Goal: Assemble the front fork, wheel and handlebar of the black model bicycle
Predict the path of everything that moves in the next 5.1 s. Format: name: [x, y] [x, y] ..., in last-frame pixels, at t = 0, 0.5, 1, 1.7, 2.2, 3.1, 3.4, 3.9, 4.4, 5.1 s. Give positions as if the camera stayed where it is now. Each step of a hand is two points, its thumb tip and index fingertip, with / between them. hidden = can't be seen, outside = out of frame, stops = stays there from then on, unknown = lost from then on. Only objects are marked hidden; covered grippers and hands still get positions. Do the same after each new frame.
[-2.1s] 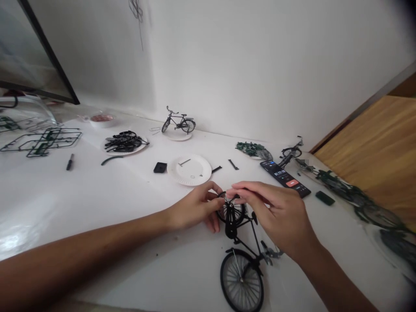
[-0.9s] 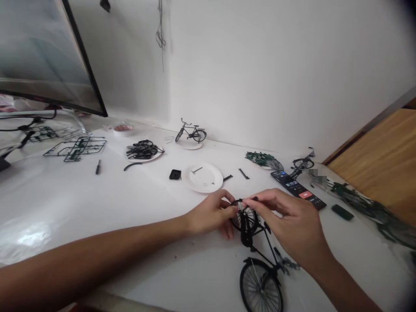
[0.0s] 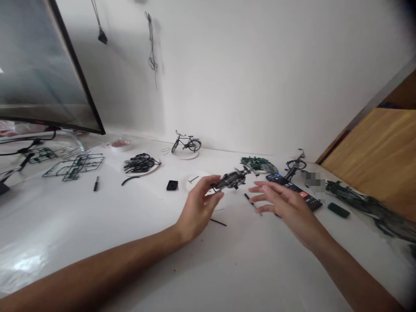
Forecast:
black model bicycle: [230, 180] [232, 194] [234, 199] [235, 200] [235, 205] [240, 204] stops
small black square case piece: [172, 185] [172, 185] [172, 185] [172, 185] [172, 185] [172, 187] [172, 178] [185, 188] [181, 171] [208, 199]
black rectangular case piece: hidden hidden hidden hidden hidden [291, 212] [291, 212] [286, 209] [288, 206] [258, 242]
left hand: [225, 194]/[224, 180] [220, 194]/[230, 189] [218, 191]/[213, 192] [217, 190]/[212, 197] [178, 165]/[169, 173] [173, 192]/[171, 184] [178, 183]/[176, 181] [190, 189]/[186, 192] [187, 174]/[184, 171] [264, 267]/[265, 256]
right hand: [265, 183]/[254, 183] [247, 196]/[243, 190] [251, 194]/[245, 189] [245, 202]/[248, 191] [248, 206]/[249, 189] [288, 199]/[292, 193] [287, 190]/[280, 179] [281, 210]/[275, 206] [278, 196]/[278, 199] [240, 214]/[236, 244]

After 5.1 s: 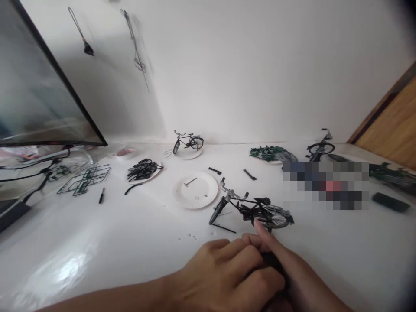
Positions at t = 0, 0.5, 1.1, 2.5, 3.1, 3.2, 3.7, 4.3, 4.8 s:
small black square case piece: [204, 209] [242, 249] [261, 269] [259, 262] [254, 245] [254, 247] [255, 246] [253, 247] [259, 253]
black rectangular case piece: [273, 263] [260, 258] [268, 278] [262, 263] [257, 247] [255, 249] [254, 245] [250, 245] [262, 250]
left hand: [283, 304]/[285, 285] [266, 279]/[264, 243] [268, 306]/[261, 239] [263, 290]/[268, 245] [248, 259]/[257, 230] [246, 258]/[256, 226] [246, 256]/[257, 231] [253, 268]/[253, 235] [246, 254]/[251, 244]
right hand: [247, 225]/[245, 263] [247, 217]/[237, 251] [243, 233]/[240, 251] [253, 220]/[239, 248] [257, 237]/[235, 230] [255, 242]/[233, 228] [250, 244]/[230, 230] [249, 246]/[230, 241] [254, 259]/[237, 243]

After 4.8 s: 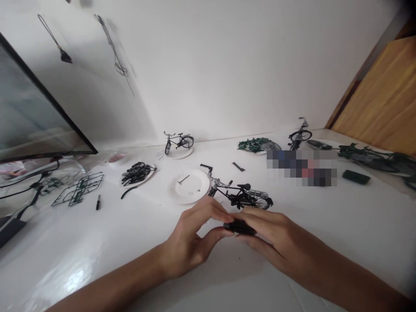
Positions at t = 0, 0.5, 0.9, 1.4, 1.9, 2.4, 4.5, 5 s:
small black square case piece: [234, 227] [233, 223] [237, 233] [236, 228] [255, 204] [250, 199] hidden hidden
black rectangular case piece: [243, 228] [242, 224] [247, 232] [243, 229] [261, 204] [256, 200] hidden hidden
left hand: [230, 233]/[232, 223] [228, 229]/[231, 221] [233, 240]/[228, 243] [235, 239]/[225, 238] [194, 192]/[198, 189] [174, 168]/[176, 168] unknown
right hand: [237, 236]/[225, 226] [238, 230]/[240, 236] [240, 243]/[254, 247] [244, 235]/[234, 219] [258, 207]/[251, 193] [254, 207]/[249, 189] unknown

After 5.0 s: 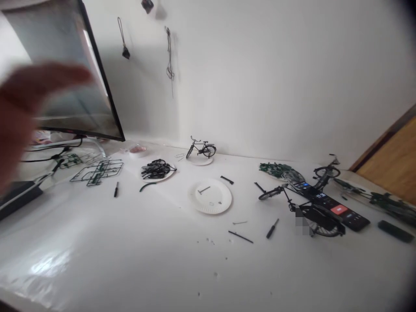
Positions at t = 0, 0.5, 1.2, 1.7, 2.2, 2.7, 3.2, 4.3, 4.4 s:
flat black plastic strip: [227, 179] [230, 181] [216, 174] [241, 219] [249, 232] [237, 235] [240, 241] [251, 229] [255, 230]
flat black plastic strip: [260, 187] [252, 186] [235, 183] [250, 235] [256, 255] [253, 248] [253, 245] [253, 224] [254, 226]

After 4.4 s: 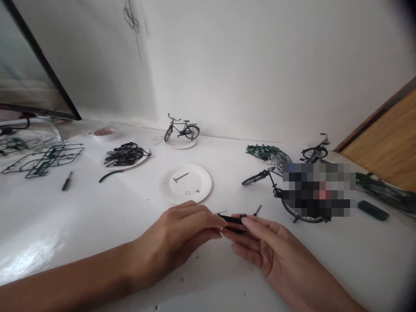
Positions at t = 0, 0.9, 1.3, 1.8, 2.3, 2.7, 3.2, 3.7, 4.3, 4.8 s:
flat black plastic strip: [231, 225] [234, 277] [231, 242] [230, 233] [233, 235] [227, 231] [225, 232] [222, 235] [221, 231] [218, 231]
flat black plastic strip: [232, 218] [228, 221] [233, 234] [233, 229] [236, 231] [231, 228] [229, 229] [225, 233] [234, 228] [230, 228]
left hand: [217, 235]/[228, 226] [223, 266]/[220, 268] [217, 243]/[230, 241] [214, 235]/[225, 226] [213, 234]/[231, 231] [216, 228]/[228, 230] [213, 228]/[216, 219] [214, 232]/[214, 237] [221, 238]/[227, 231] [218, 238]/[226, 232]
right hand: [241, 213]/[232, 216] [239, 220]/[229, 215] [231, 230]/[220, 232] [238, 223]/[226, 236] [236, 230]/[225, 236] [234, 229]/[223, 232] [234, 232]/[222, 230] [227, 242]/[219, 232] [238, 228]/[232, 233] [238, 227]/[230, 228]

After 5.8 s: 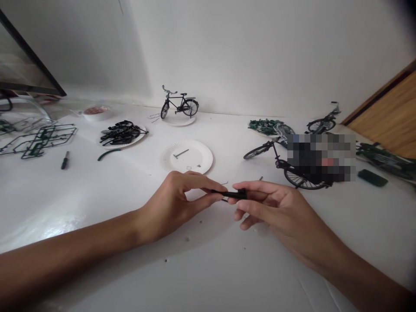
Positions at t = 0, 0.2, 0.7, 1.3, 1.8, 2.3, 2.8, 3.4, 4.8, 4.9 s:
flat black plastic strip: [228, 194] [227, 194] [232, 200] [231, 202] [232, 205] [232, 206] [232, 204] [226, 207] [273, 187] [272, 187]
flat black plastic strip: [235, 194] [233, 195] [236, 198] [237, 201] [237, 204] [237, 206] [236, 204] [233, 206] [275, 187] [274, 186]
left hand: [222, 197]/[230, 194] [221, 197]/[231, 194] [217, 206]/[226, 201] [220, 209]/[222, 204] [221, 211]/[222, 204] [223, 212]/[224, 204] [221, 206]/[221, 204] [228, 214]/[217, 210] [210, 196]/[218, 193] [208, 196]/[216, 195]
right hand: [236, 197]/[230, 188] [238, 194]/[230, 189] [235, 198]/[230, 190] [233, 205]/[226, 193] [232, 210]/[228, 198] [232, 215]/[227, 201] [233, 205]/[229, 200] [239, 207]/[237, 206] [267, 186]/[261, 208] [264, 187]/[257, 208]

